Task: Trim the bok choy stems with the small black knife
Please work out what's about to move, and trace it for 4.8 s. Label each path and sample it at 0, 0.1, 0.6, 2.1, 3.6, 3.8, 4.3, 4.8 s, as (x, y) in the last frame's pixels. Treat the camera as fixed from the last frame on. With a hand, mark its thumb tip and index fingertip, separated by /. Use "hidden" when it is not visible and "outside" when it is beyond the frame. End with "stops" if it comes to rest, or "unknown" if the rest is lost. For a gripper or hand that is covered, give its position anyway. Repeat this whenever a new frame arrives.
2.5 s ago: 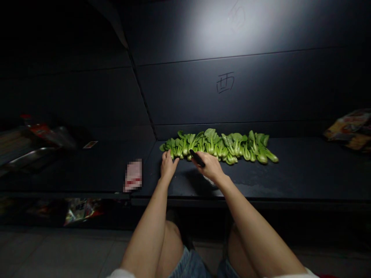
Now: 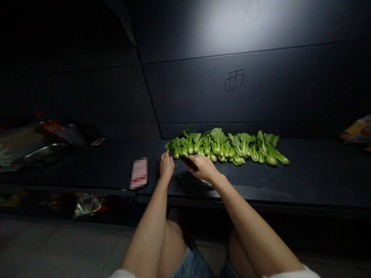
clear spray bottle with black nozzle: (198, 170) (198, 170) (215, 168) (238, 166) (252, 165) (255, 165) (260, 166) (271, 167)
left hand: (171, 157)/(169, 150) (171, 157)/(170, 150) (177, 155)/(177, 148) (190, 152)/(188, 146) (194, 152)/(192, 146) (195, 153)/(193, 146) (197, 152)/(194, 145) (198, 152)/(196, 144)
right hand: (186, 165)/(187, 160) (187, 164)/(188, 160) (203, 158)/(203, 156) (227, 154)/(228, 154) (242, 151)/(243, 155) (245, 151)/(245, 155) (252, 151)/(252, 155) (264, 151)/(262, 155)

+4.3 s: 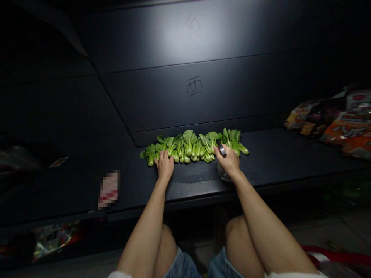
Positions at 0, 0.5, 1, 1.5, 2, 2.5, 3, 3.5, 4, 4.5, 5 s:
clear spray bottle with black nozzle: (224, 160) (232, 159) (234, 160) (224, 161) (218, 161) (209, 165) (203, 166) (198, 166) (193, 167) (184, 168) (177, 168)
left hand: (171, 157)/(169, 150) (172, 156)/(170, 149) (172, 156)/(170, 149) (170, 157)/(167, 149) (168, 157)/(165, 150) (165, 157)/(162, 151) (161, 159)/(158, 152) (159, 159)/(156, 153) (158, 160)/(155, 153) (154, 161)/(151, 155) (150, 162)/(150, 156)
right hand: (216, 148)/(217, 151) (225, 147)/(225, 150) (228, 147)/(228, 150) (215, 149)/(217, 152) (208, 150)/(211, 153) (198, 155)/(200, 156) (191, 156)/(193, 156) (187, 156)/(190, 157) (180, 159)/(183, 159) (173, 160)/(175, 159) (166, 161)/(169, 159)

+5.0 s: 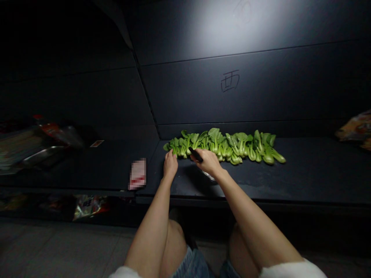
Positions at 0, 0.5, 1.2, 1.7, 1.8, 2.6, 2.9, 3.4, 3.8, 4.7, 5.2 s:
clear spray bottle with black nozzle: (203, 165) (197, 166) (197, 164) (206, 164) (207, 163) (209, 165) (210, 165) (207, 166) (203, 167) (196, 168) (204, 167)
left hand: (174, 155)/(173, 149) (168, 158)/(169, 150) (171, 155)/(170, 149) (184, 154)/(183, 148) (184, 154)/(182, 148) (176, 151)/(176, 152) (173, 151)/(172, 147) (175, 152)/(176, 147) (173, 152)/(174, 146) (166, 153)/(168, 148) (169, 152)/(171, 147)
right hand: (192, 156)/(194, 154) (186, 159)/(189, 157) (187, 156)/(189, 154) (197, 154)/(197, 154) (197, 154)/(198, 154) (198, 155)/(198, 154) (197, 156)/(198, 155) (196, 158)/(196, 155) (192, 162)/(193, 158) (185, 163)/(187, 160) (194, 159)/(194, 155)

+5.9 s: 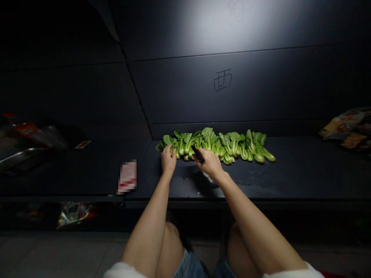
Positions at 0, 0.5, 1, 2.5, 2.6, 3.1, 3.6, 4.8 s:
clear spray bottle with black nozzle: (205, 165) (212, 165) (211, 165) (213, 165) (213, 165) (212, 165) (216, 164) (227, 165)
left hand: (174, 150)/(173, 144) (187, 149)/(185, 146) (177, 148)/(178, 144) (179, 148)/(177, 142) unknown
right hand: (194, 155)/(196, 154) (202, 154)/(203, 154) (200, 155)/(201, 154) (200, 157)/(201, 154) (201, 157)/(201, 155) (200, 155)/(200, 154) (205, 152)/(205, 152) (215, 152)/(216, 153)

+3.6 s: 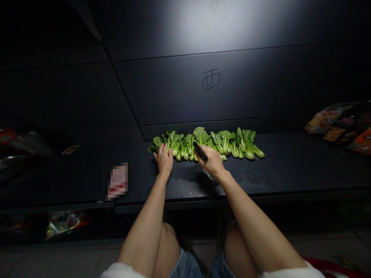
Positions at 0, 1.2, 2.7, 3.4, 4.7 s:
clear spray bottle with black nozzle: (208, 163) (218, 163) (237, 163) (243, 163) (237, 159)
left hand: (170, 149)/(168, 143) (174, 149)/(173, 143) (180, 149)/(179, 144) (189, 151)/(188, 145) (185, 150)/(184, 144)
right hand: (196, 152)/(197, 152) (206, 151)/(207, 152) (227, 148)/(228, 151) (234, 148)/(236, 152) (228, 145)/(229, 149)

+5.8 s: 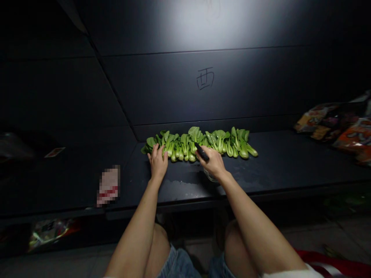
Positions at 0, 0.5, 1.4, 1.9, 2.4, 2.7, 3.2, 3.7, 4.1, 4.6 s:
clear spray bottle with black nozzle: (209, 163) (200, 164) (184, 167) (175, 169) (171, 170) (170, 169) (167, 170) (167, 171) (166, 170) (170, 168)
left hand: (166, 152)/(165, 146) (161, 153)/(160, 147) (148, 155)/(150, 149) (143, 159)/(144, 153) (142, 160)/(144, 153) stops
right hand: (196, 153)/(197, 153) (188, 154)/(190, 155) (171, 160)/(174, 158) (163, 162)/(166, 160) (158, 164)/(162, 162) (158, 163)/(162, 161) (154, 165)/(159, 162) (153, 164)/(158, 162) (153, 165)/(158, 162) (156, 160)/(161, 158)

